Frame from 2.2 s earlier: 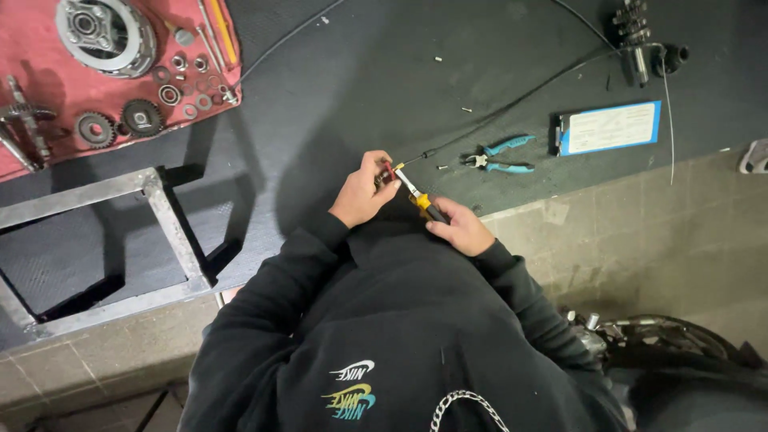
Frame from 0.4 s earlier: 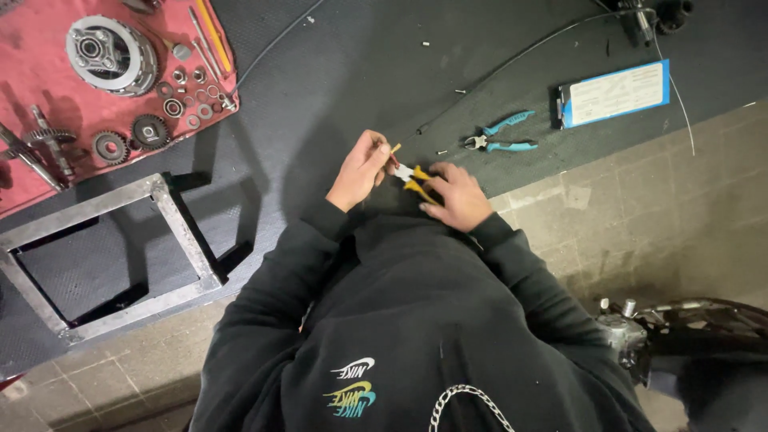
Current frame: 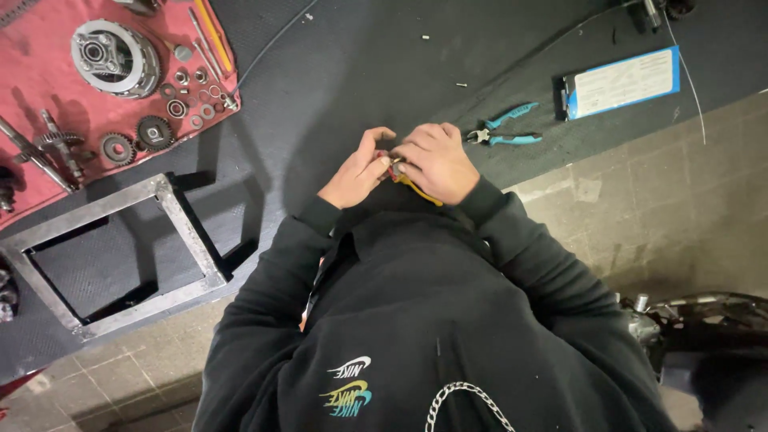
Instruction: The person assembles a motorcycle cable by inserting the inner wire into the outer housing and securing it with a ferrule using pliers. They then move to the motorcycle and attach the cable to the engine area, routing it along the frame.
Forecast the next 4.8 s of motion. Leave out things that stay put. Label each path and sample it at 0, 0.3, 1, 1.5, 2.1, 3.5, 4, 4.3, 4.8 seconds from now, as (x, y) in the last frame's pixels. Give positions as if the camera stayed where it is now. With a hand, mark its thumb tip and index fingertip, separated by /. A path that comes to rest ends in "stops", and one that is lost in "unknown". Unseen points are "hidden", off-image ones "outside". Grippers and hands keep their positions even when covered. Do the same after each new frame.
black cable with red cap and metal slide: (516, 65) (515, 70) (519, 76) (517, 78) (515, 84) (518, 81) (519, 85) (529, 97) (535, 96)
right hand: (401, 169)/(395, 151) (397, 171)/(397, 161) (395, 176)/(396, 158) (396, 175)/(396, 160) (397, 179)/(389, 161) (404, 180)/(395, 162) (404, 175)/(403, 165) stops

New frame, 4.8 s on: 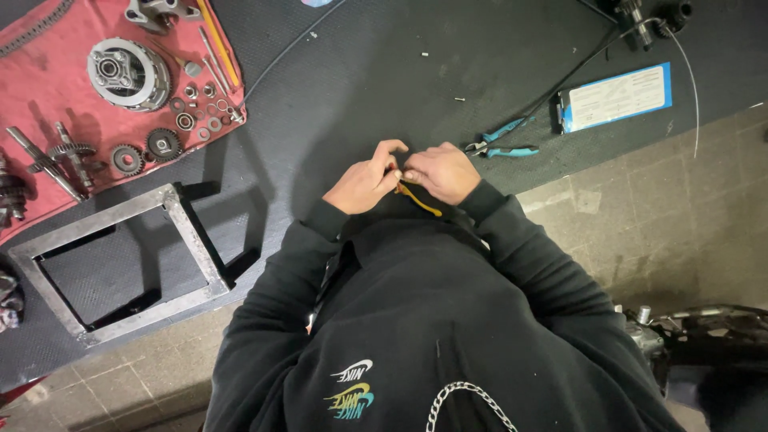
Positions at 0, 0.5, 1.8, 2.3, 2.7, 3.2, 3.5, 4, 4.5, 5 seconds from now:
black cable with red cap and metal slide: (538, 102) (542, 106) (539, 106) (541, 109) (559, 110) (548, 133) (564, 130) (602, 91) (612, 96) (600, 123)
left hand: (398, 172)/(399, 148) (399, 174)/(400, 150) (399, 173)/(402, 150) (400, 173)/(403, 151) (403, 177)/(403, 153) (393, 181)/(393, 161) (400, 155)/(401, 136) (448, 119)/(446, 95) (663, 110)/(666, 89) (755, 80)/(751, 70)
right hand: (405, 179)/(409, 174) (407, 182)/(411, 172) (406, 180)/(412, 176) (407, 186)/(409, 177) (407, 185)/(410, 176) (492, 192)/(491, 184) (560, 204)/(558, 196) (677, 139)/(676, 133) outside outside

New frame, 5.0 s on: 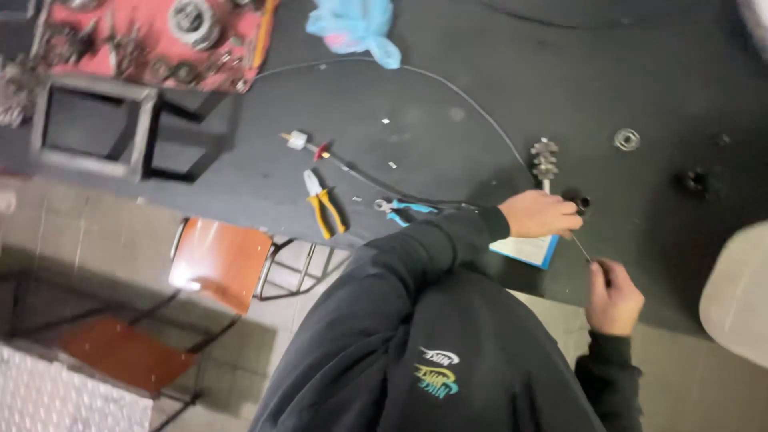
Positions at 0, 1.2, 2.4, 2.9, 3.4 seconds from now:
black cable with red cap and metal slide: (450, 204) (446, 224) (494, 237) (491, 235) (465, 221)
left hand: (566, 233)/(566, 223) (506, 250)/(531, 233) (369, 203)/(366, 196) (401, 188)/(399, 177) (271, 135)/(272, 136)
right hand: (595, 265)/(598, 262) (559, 266)/(551, 268) (575, 310)/(567, 302) (577, 310)/(568, 301) (575, 303)/(569, 292)

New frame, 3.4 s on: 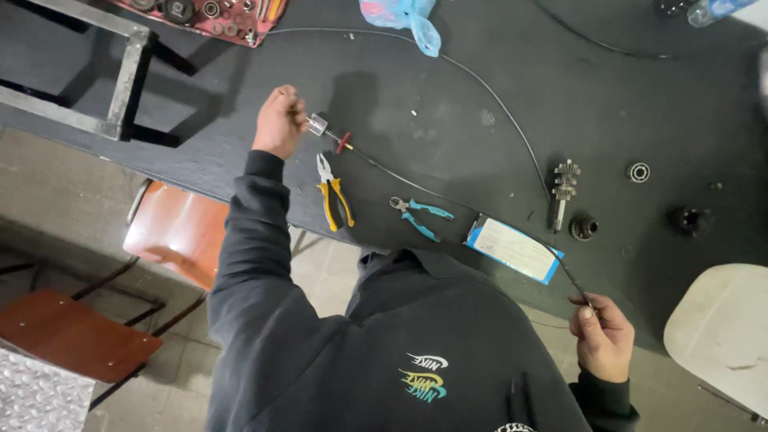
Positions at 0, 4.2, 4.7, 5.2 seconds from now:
black cable with red cap and metal slide: (494, 220) outside outside outside
left hand: (293, 95)/(292, 96) outside outside outside

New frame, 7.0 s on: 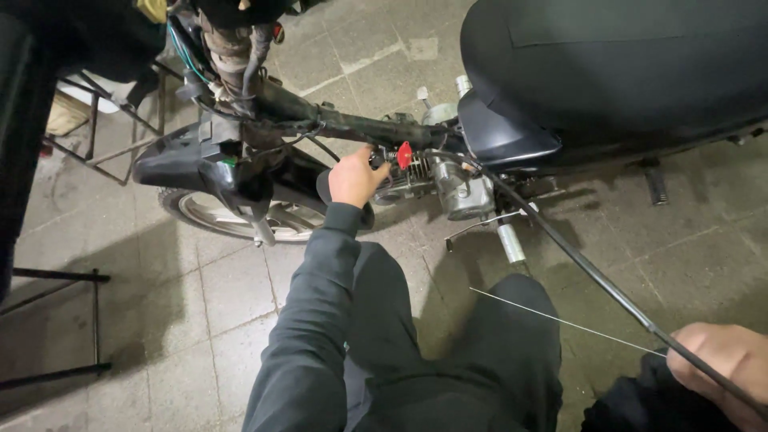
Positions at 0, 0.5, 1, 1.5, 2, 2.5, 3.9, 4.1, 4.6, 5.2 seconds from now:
black cable with red cap and metal slide: (546, 226) (564, 206) (587, 220) (627, 163) (620, 130) (600, 116) (586, 117) (585, 108) (541, 112) (510, 196)
left hand: (389, 165)/(373, 148) (385, 160)/(366, 151) (384, 162)/(368, 155) (388, 165)/(377, 147) (389, 155)/(371, 152) (383, 153)/(367, 146) (378, 162)/(364, 153) (370, 165)/(358, 155) (374, 166)/(347, 150) (358, 146)/(347, 154)

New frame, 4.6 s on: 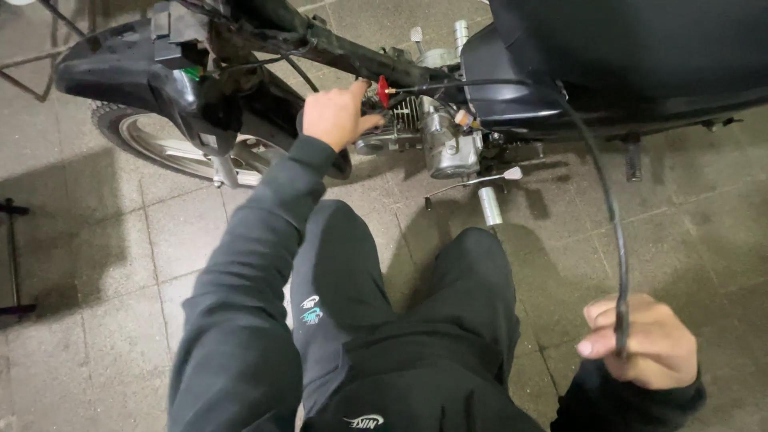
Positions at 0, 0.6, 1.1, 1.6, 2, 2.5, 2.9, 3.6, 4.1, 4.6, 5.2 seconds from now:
black cable with red cap and metal slide: (578, 126) (513, 196) (514, 173) (527, 141) (474, 168) (460, 147) (430, 154) (430, 154) (430, 154) (451, 160) (462, 153)
left hand: (383, 117)/(360, 89) (372, 90)/(356, 94) (367, 91)/(358, 75) (365, 95)/(362, 88) (373, 96)/(370, 90) (374, 103)/(367, 91) (351, 102)/(351, 103) (343, 137)/(373, 141) (388, 135)/(405, 137) (423, 112)/(420, 95) (421, 96)/(417, 86)
right hand: (604, 355)/(587, 344) (682, 386)/(635, 379) (710, 327)/(663, 310) (633, 291)/(618, 280) (555, 319)/(521, 301) (432, 169)/(424, 161) (385, 131)/(388, 119) (391, 176)/(386, 163) (407, 171)/(408, 162) (433, 151)/(439, 147) (437, 128)/(440, 125)

